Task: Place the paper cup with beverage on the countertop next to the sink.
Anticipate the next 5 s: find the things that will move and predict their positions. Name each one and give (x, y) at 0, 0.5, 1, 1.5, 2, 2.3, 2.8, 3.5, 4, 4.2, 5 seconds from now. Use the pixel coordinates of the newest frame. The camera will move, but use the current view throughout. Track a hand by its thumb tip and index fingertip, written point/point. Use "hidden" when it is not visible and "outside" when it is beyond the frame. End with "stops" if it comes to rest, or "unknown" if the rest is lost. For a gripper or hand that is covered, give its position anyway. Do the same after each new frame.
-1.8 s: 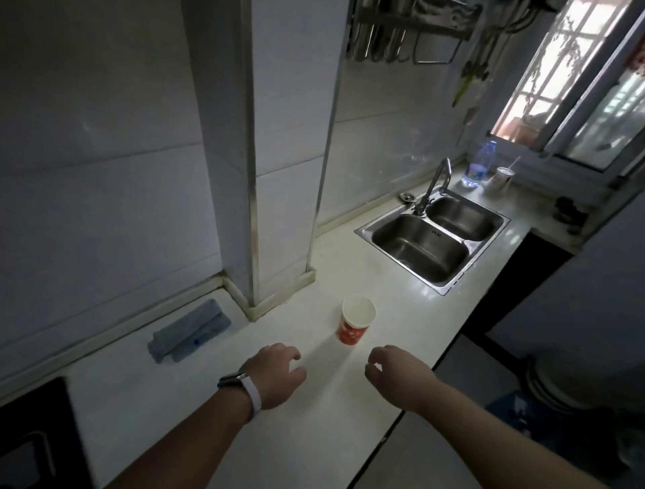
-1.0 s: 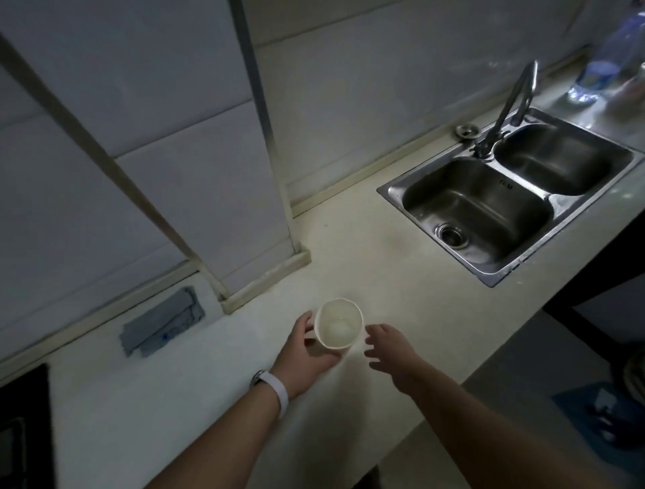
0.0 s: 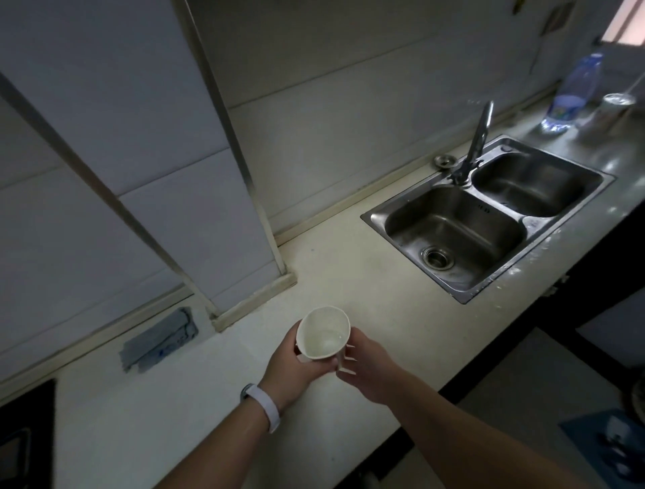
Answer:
red paper cup with white interior: (324, 337) (372, 357) (492, 362) outside outside outside outside outside (636, 99) (621, 102) (599, 124)
left hand: (339, 362)/(318, 320) (380, 387)/(371, 330) (508, 401)/(498, 338) outside outside outside outside outside outside/(633, 95) (635, 112)/(618, 98) (618, 128)/(589, 121)
right hand: (336, 333)/(331, 338) (390, 349)/(373, 359) (511, 363)/(477, 368) outside outside outside outside outside outside/(639, 108) (630, 109)/(627, 106) (610, 128)/(611, 125)

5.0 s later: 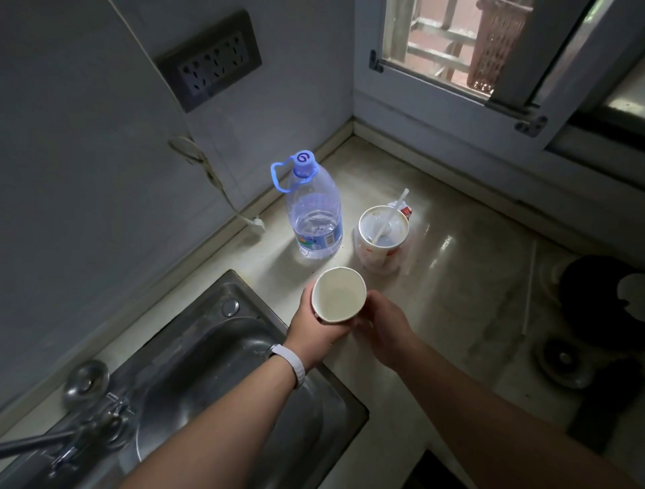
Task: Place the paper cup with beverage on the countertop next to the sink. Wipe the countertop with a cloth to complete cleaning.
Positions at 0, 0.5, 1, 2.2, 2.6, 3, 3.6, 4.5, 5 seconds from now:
left hand: (357, 326)/(328, 284) (314, 366)/(297, 328) outside unknown
right hand: (359, 305)/(356, 304) (365, 328)/(358, 329) outside outside unknown

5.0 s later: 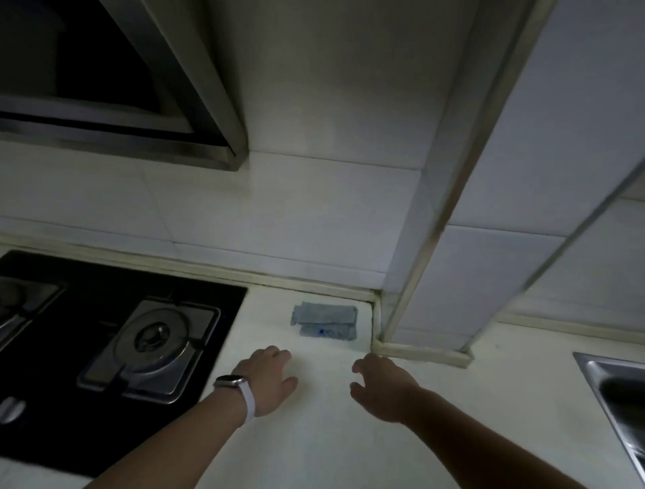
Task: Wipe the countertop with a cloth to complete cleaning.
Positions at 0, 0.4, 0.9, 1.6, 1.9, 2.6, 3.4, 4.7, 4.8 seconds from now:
folded blue-grey cloth: (326, 321) (326, 321) (326, 318) (320, 374) (316, 422) (340, 472) outside (541, 441) (537, 432)
left hand: (296, 375)/(290, 350) (305, 344)/(302, 316) (320, 322)/(320, 297) (313, 394)/(310, 377) (309, 450)/(306, 424) outside/(328, 461) outside (548, 462)/(531, 415) (544, 452)/(526, 407)
right hand: (349, 381)/(352, 364) (340, 352)/(342, 327) (329, 324)/(328, 298) (327, 384)/(325, 352) (321, 434)/(320, 396) outside outside (562, 463)/(548, 424) (558, 453)/(545, 416)

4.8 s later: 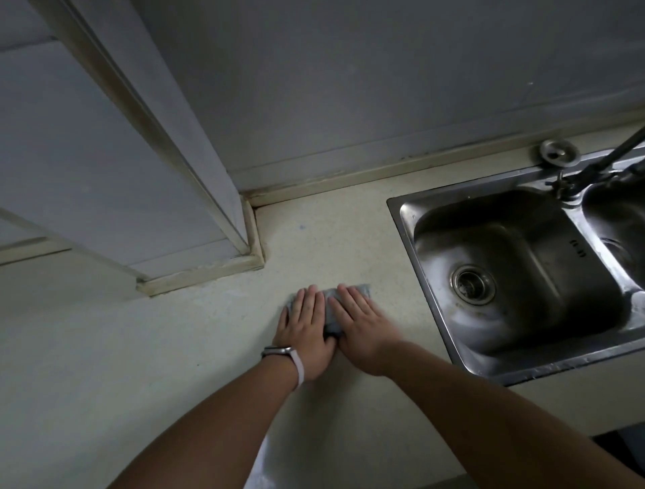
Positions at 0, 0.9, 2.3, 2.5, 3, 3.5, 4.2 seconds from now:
folded blue-grey cloth: (330, 310) (300, 279) (144, 345) (151, 370) (188, 435) (240, 421) (221, 337)
left hand: (333, 328)/(319, 288) (290, 294)/(294, 267) (134, 363)/(143, 333) (136, 394)/(147, 362) (176, 462)/(186, 422) (227, 443)/(235, 402) (211, 352)/(219, 322)
right hand: (335, 329)/(332, 291) (307, 292)/(296, 269) (145, 357)/(142, 336) (154, 383)/(149, 362) (203, 453)/(190, 425) (259, 442)/(242, 416) (234, 351)/(219, 324)

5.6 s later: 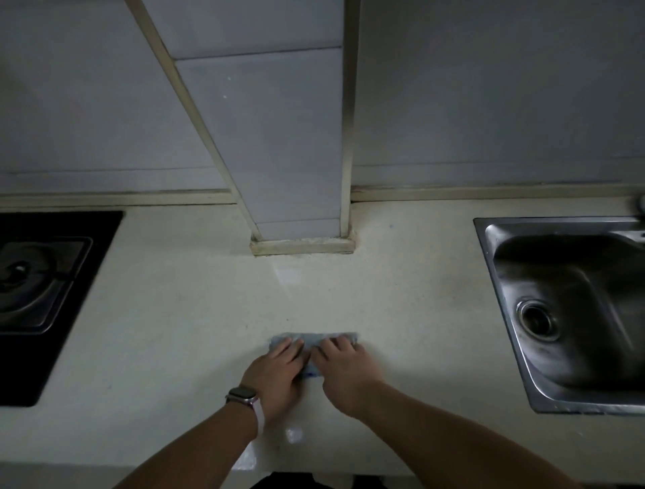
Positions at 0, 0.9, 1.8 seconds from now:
folded blue-grey cloth: (312, 353) (282, 344) (209, 231)
left hand: (294, 375)/(306, 350) (253, 339)/(246, 337) (182, 217)/(187, 212)
right hand: (326, 373)/(316, 346) (309, 327)/(311, 328) (228, 224)/(226, 215)

